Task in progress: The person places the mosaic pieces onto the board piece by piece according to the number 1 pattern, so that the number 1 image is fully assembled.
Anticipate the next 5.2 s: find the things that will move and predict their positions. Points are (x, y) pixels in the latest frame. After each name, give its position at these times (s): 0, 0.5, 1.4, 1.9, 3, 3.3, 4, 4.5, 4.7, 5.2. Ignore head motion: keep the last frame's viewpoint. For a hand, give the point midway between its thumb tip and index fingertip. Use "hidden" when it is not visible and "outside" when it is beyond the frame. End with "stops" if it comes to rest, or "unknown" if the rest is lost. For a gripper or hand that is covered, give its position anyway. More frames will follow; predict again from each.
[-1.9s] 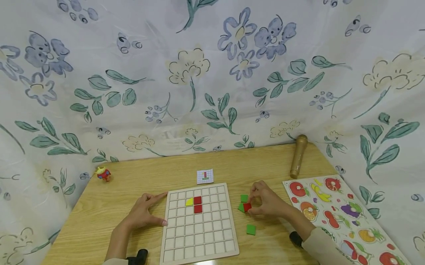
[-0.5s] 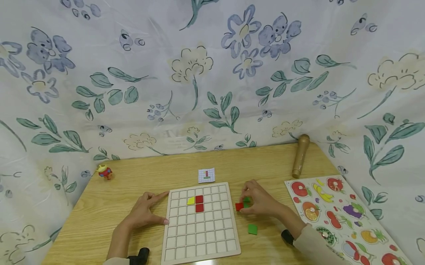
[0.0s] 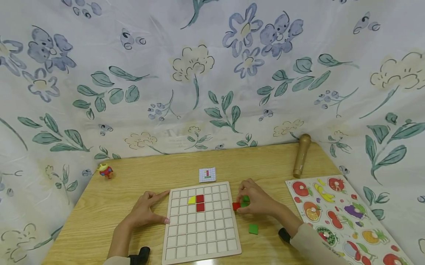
red square tile: (236, 206) (232, 207) (221, 208) (215, 211) (209, 215) (208, 215) (204, 216) (202, 217) stops
right hand: (233, 209) (229, 210) (217, 211) (212, 213) (206, 217) (205, 217) (201, 218) (199, 219) stops

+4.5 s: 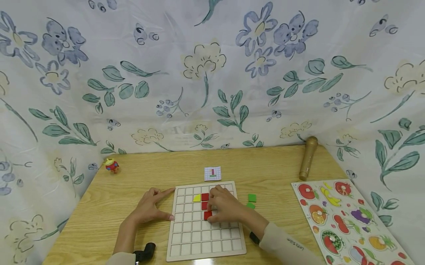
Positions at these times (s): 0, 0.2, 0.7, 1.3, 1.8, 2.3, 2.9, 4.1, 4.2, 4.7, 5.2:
right hand: (204, 217) (204, 217) (202, 217) (203, 215) (208, 213) (221, 208) (230, 205) (240, 206) (241, 206) (245, 208) (247, 209)

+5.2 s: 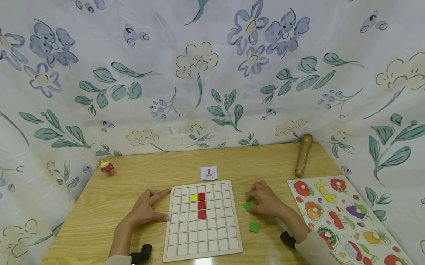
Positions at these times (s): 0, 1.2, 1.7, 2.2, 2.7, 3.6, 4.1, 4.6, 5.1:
green square tile: (248, 205) (245, 206) (243, 207) (239, 209) (238, 209) (233, 211) (228, 212) (223, 213) (217, 217)
right hand: (243, 208) (241, 209) (239, 210) (235, 211) (233, 212) (228, 214) (223, 215) (219, 216) (213, 219)

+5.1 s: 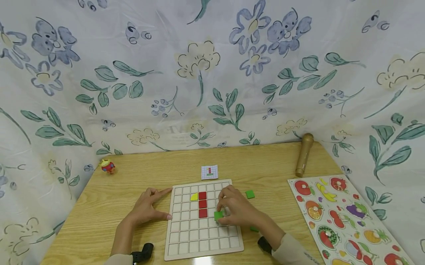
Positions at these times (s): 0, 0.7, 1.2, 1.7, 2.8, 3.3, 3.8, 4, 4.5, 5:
green square tile: (218, 216) (209, 218) (204, 220) (199, 221) (194, 223) stops
right hand: (214, 218) (205, 220) (200, 223) (194, 224) (190, 226) (188, 226) (193, 221) (198, 219) (218, 206) (231, 197)

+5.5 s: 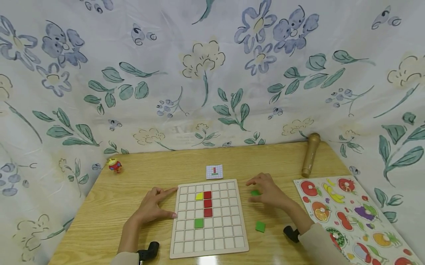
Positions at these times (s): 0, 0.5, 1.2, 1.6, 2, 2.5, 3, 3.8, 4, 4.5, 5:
green square tile: (256, 194) (256, 194) (255, 194) (255, 195) (255, 197) (251, 197) (246, 199) (238, 203) (236, 204) (230, 208) (225, 211)
right hand: (243, 193) (247, 192) (250, 195) (251, 197) (251, 199) (247, 199) (241, 202) (234, 207) (232, 208) (226, 211) (221, 215)

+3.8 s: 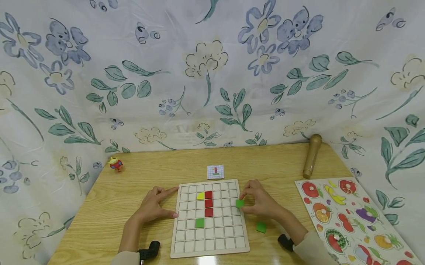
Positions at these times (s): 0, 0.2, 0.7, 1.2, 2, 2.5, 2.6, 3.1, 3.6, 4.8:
green square tile: (240, 203) (237, 205) (232, 208) (226, 211) (217, 216) (213, 218) (212, 219) (210, 221) stops
right hand: (236, 207) (233, 208) (227, 211) (223, 215) (213, 218) (208, 221) (208, 221) stops

